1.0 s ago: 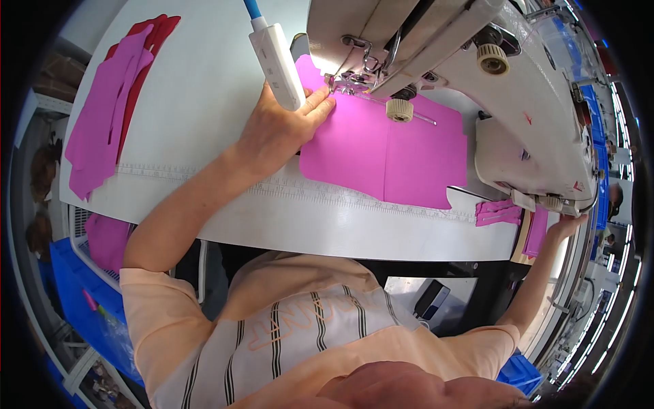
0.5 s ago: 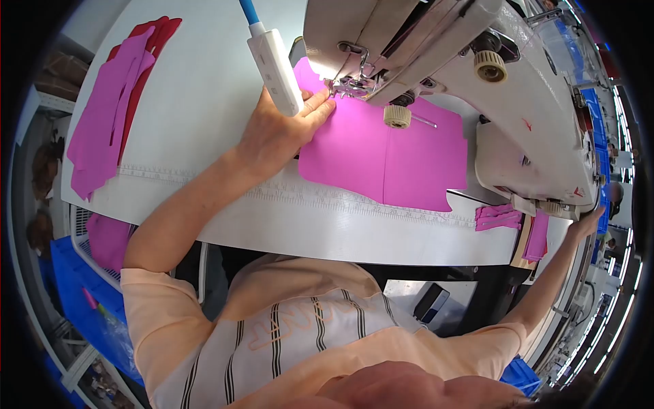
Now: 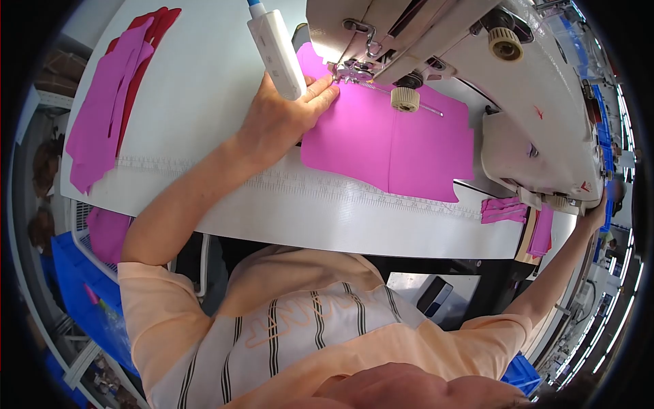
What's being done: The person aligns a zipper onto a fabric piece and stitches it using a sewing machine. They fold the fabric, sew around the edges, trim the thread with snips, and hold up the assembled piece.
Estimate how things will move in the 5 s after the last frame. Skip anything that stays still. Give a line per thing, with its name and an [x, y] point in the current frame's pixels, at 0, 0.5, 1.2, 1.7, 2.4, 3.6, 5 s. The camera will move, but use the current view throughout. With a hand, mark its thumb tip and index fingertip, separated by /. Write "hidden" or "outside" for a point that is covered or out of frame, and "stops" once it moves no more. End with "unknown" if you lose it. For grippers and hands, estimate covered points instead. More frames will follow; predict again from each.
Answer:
pink fabric panel with zipper: [388, 139] [389, 139] [395, 136] [394, 134] [390, 136] [389, 144] [330, 254]
left hand: [314, 106]/[334, 90] [314, 104]/[333, 89] [311, 108]/[332, 91] [316, 112]/[337, 89] [308, 108]/[340, 90] [308, 123]/[332, 102] [242, 273]/[264, 262]
right hand: [605, 188]/[599, 184] [603, 194]/[598, 188] [603, 182]/[597, 180] [604, 197]/[596, 190] [473, 155]/[477, 145] [476, 155]/[477, 147] [445, 124]/[444, 117]

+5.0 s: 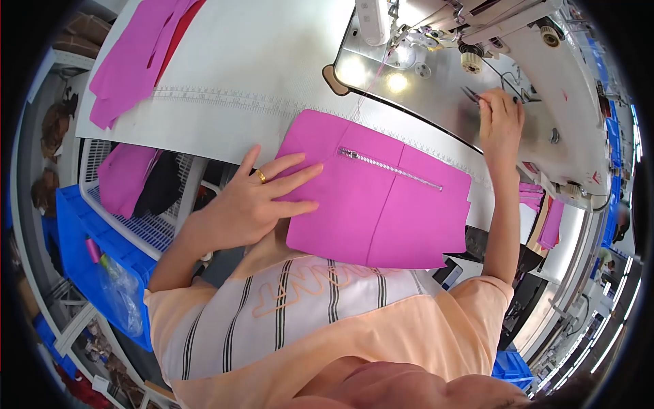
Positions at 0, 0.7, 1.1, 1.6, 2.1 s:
pink fabric panel with zipper: [378, 199] [389, 180] [394, 188] [376, 135] [374, 115]
dark metal thread snips: [477, 99] [394, 105] [490, 120] hidden hidden
left hand: [281, 214]/[309, 203] [321, 183]/[329, 161] [319, 156]/[326, 134] [313, 61]/[314, 57] [309, 51]/[309, 41]
right hand: [484, 101]/[483, 95] [384, 98]/[387, 94] [484, 127]/[498, 108] [470, 123]/[465, 116] [473, 100]/[456, 90]

